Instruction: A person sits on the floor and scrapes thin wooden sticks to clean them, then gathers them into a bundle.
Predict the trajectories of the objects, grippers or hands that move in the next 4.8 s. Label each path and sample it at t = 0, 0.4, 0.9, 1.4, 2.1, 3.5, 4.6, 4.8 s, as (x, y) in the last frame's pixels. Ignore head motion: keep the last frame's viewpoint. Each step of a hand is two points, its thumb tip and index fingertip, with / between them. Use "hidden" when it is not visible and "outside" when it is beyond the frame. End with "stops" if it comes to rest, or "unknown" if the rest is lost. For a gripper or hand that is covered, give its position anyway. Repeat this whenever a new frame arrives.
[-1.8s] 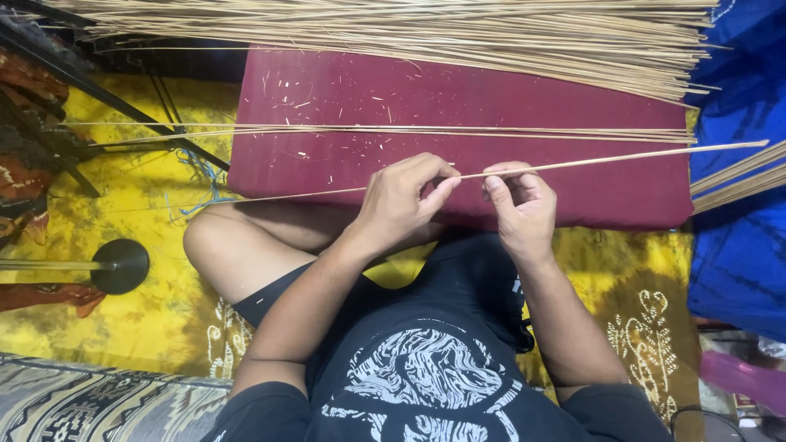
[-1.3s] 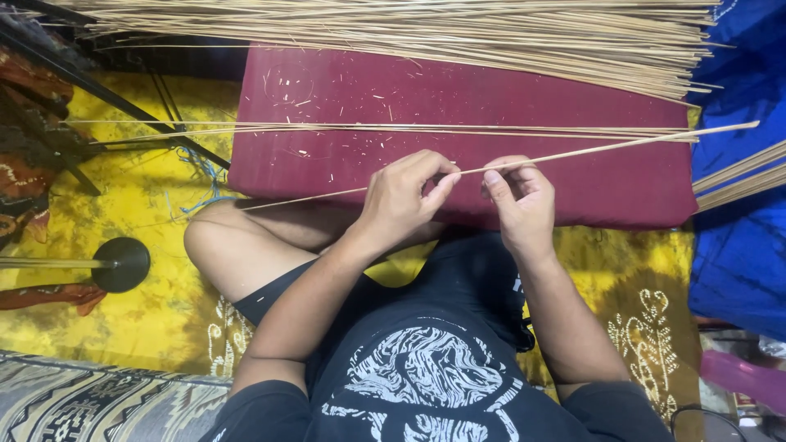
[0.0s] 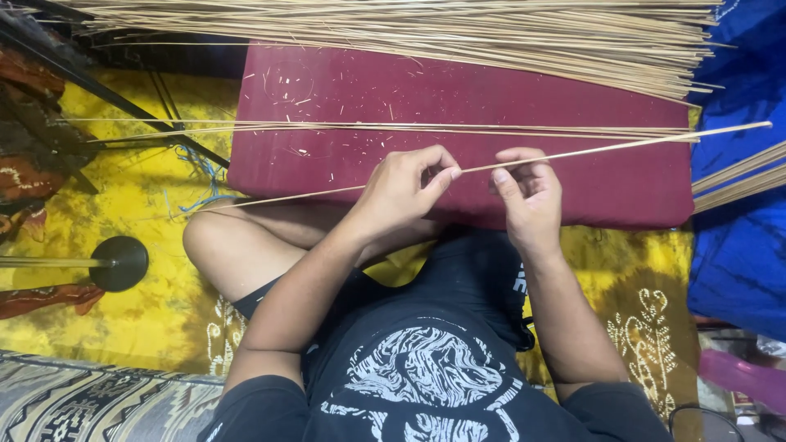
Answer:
thin wooden stick: (464, 172) (470, 176) (469, 188) (465, 193) (465, 195) (439, 183) (457, 170) (459, 169)
left hand: (452, 176)/(452, 179) (458, 185)/(464, 181) (458, 193)/(457, 191) (454, 192)/(453, 192) (456, 197)/(453, 191) (407, 149)/(407, 144) (449, 175)/(456, 168) (449, 172)/(456, 166)
right hand: (495, 170)/(498, 157) (517, 166)/(514, 166) (493, 182)/(491, 183) (486, 185)/(482, 187) (485, 188)/(481, 190) (498, 173)/(503, 171) (507, 171)/(510, 163) (507, 169)/(508, 162)

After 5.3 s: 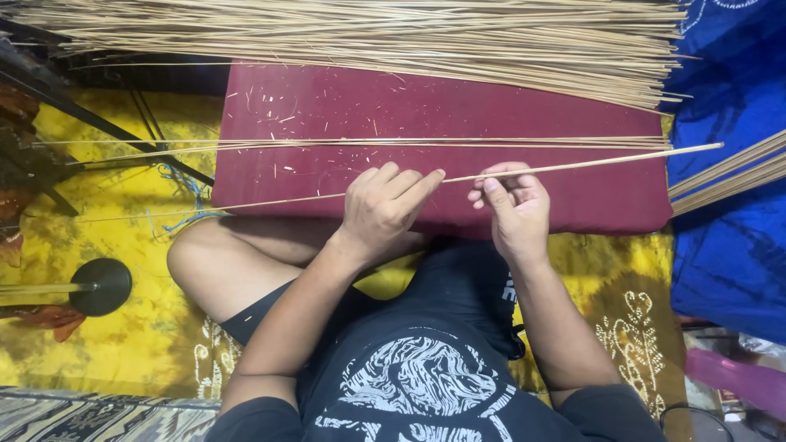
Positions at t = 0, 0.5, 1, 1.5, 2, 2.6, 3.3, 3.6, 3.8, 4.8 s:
thin wooden stick: (443, 180) (453, 190) (458, 187) (467, 187) (464, 191) (464, 197) (459, 191) (461, 193) stops
left hand: (430, 181)/(441, 173) (437, 190)/(448, 183) (453, 193)/(458, 184) (460, 195)/(463, 189) (449, 196)/(450, 194) (453, 198)/(451, 193) (452, 195)/(452, 190) (449, 195)/(447, 194) (450, 193)/(447, 196) (450, 200)/(449, 197)
right hand: (487, 178)/(488, 172) (508, 170)/(495, 180) (522, 174)/(510, 177) (517, 179)/(505, 179) (503, 180)/(494, 182) (503, 181)/(495, 183) (509, 177)/(499, 179) (505, 180)/(496, 182) stops

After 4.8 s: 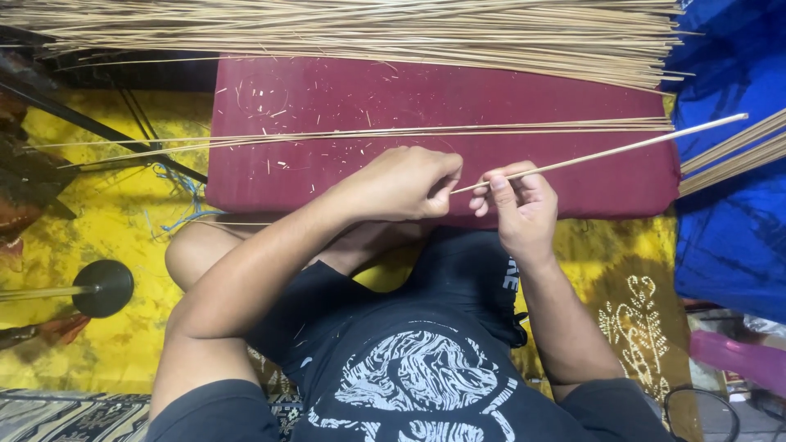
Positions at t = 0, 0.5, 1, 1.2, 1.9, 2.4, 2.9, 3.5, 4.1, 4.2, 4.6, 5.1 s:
thin wooden stick: (453, 192) (455, 186) (454, 190) (451, 192) (454, 186) (453, 184) (456, 185) (387, 198) (329, 168) (320, 164) (299, 155) (297, 150)
left hand: (441, 193)/(441, 190) (444, 182)/(444, 184) (441, 188)/(439, 193) (440, 191)/(437, 197) (443, 185)/(448, 180) (443, 187)/(448, 179) (444, 190)/(445, 183) (445, 237)/(451, 233) (420, 174)/(435, 170) (425, 174)/(436, 168) (425, 172)/(426, 168) (423, 169)/(424, 167)
right hand: (498, 174)/(487, 177) (502, 170)/(491, 174) (496, 173)/(487, 176) (494, 174)/(485, 177) (502, 172)/(492, 175) (504, 170)/(494, 172) (503, 170)/(493, 172) (513, 171)/(501, 172) (472, 176)/(466, 170) (463, 171)/(457, 167) (441, 168)/(437, 164) (440, 165)/(436, 163)

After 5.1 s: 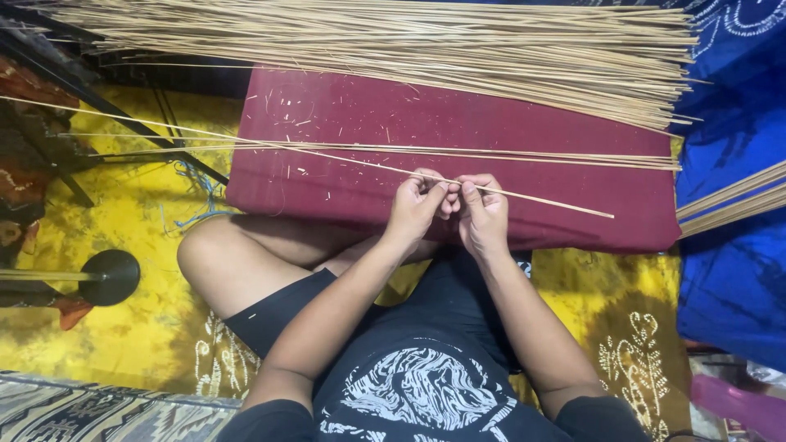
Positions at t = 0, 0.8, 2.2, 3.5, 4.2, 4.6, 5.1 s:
thin wooden stick: (325, 156) (325, 150) (321, 165) (405, 166) (417, 172) stops
left hand: (446, 184)/(447, 182) (444, 183)/(443, 180) (279, 167)/(272, 170) (351, 161)/(370, 156) (395, 172)/(398, 166) (418, 178)/(418, 169) (419, 177)/(420, 173)
right hand: (464, 182)/(459, 179) (461, 182)/(458, 178) (483, 175)/(475, 176) (449, 168)/(447, 163) (439, 174)/(439, 169) (432, 175)/(432, 171) (432, 177)/(432, 173)

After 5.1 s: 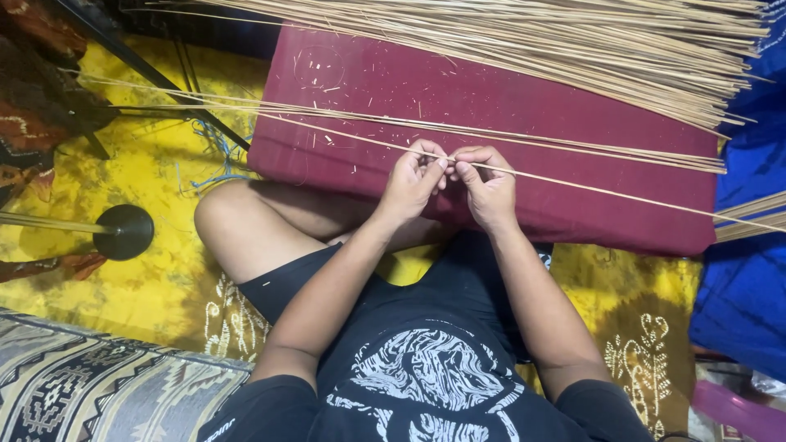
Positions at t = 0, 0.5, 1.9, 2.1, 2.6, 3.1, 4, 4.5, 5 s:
thin wooden stick: (447, 158) (447, 159) (444, 157) (444, 157) (444, 156) (444, 157) (442, 156) (435, 160) (382, 138)
left hand: (444, 161)/(446, 156) (443, 162)/(444, 158) (436, 160)/(439, 155) (434, 160)/(437, 157) (434, 157)/(438, 153) (437, 160)/(440, 155) (436, 157)/(440, 153) (421, 146)/(429, 157) (307, 125)/(325, 124)
right hand: (459, 162)/(459, 158) (460, 160)/(459, 157) (461, 160)/(460, 157) (461, 160)/(459, 157) (460, 159)/(459, 157) (463, 157)/(460, 159) (462, 155)/(460, 162) (452, 162)/(450, 165) (481, 149)/(477, 147)

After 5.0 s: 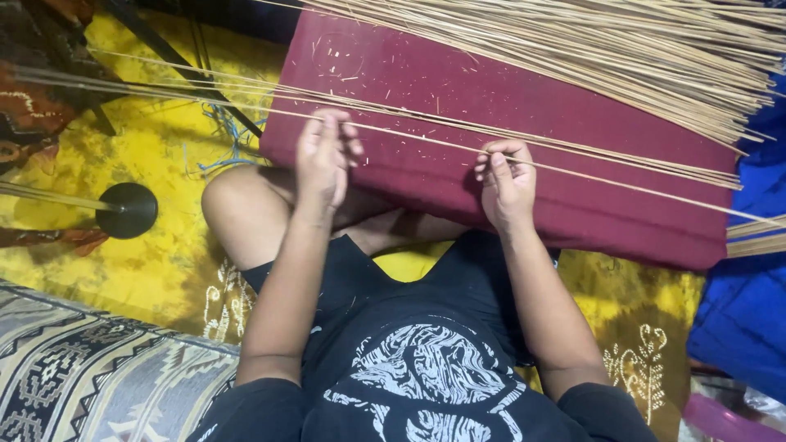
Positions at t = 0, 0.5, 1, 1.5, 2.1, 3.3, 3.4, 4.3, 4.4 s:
thin wooden stick: (399, 134) (344, 136) (345, 144) (345, 139) (325, 125) (344, 134) (344, 134) (335, 127) (336, 124)
left hand: (325, 116)/(343, 116) (156, 115)/(178, 108) (426, 151)/(435, 146) (461, 159)/(463, 166) (445, 150)/(449, 160) (453, 156)/(459, 148) (451, 154)/(458, 152) (461, 159)/(464, 153) (460, 160)/(463, 153)
right hand: (499, 151)/(493, 149) (519, 149)/(505, 148) (503, 153)/(493, 152) (466, 167)/(466, 162) (480, 158)/(476, 153) (497, 157)/(491, 152) (500, 155)/(491, 151) (483, 158)/(481, 156) (483, 159)/(481, 157)

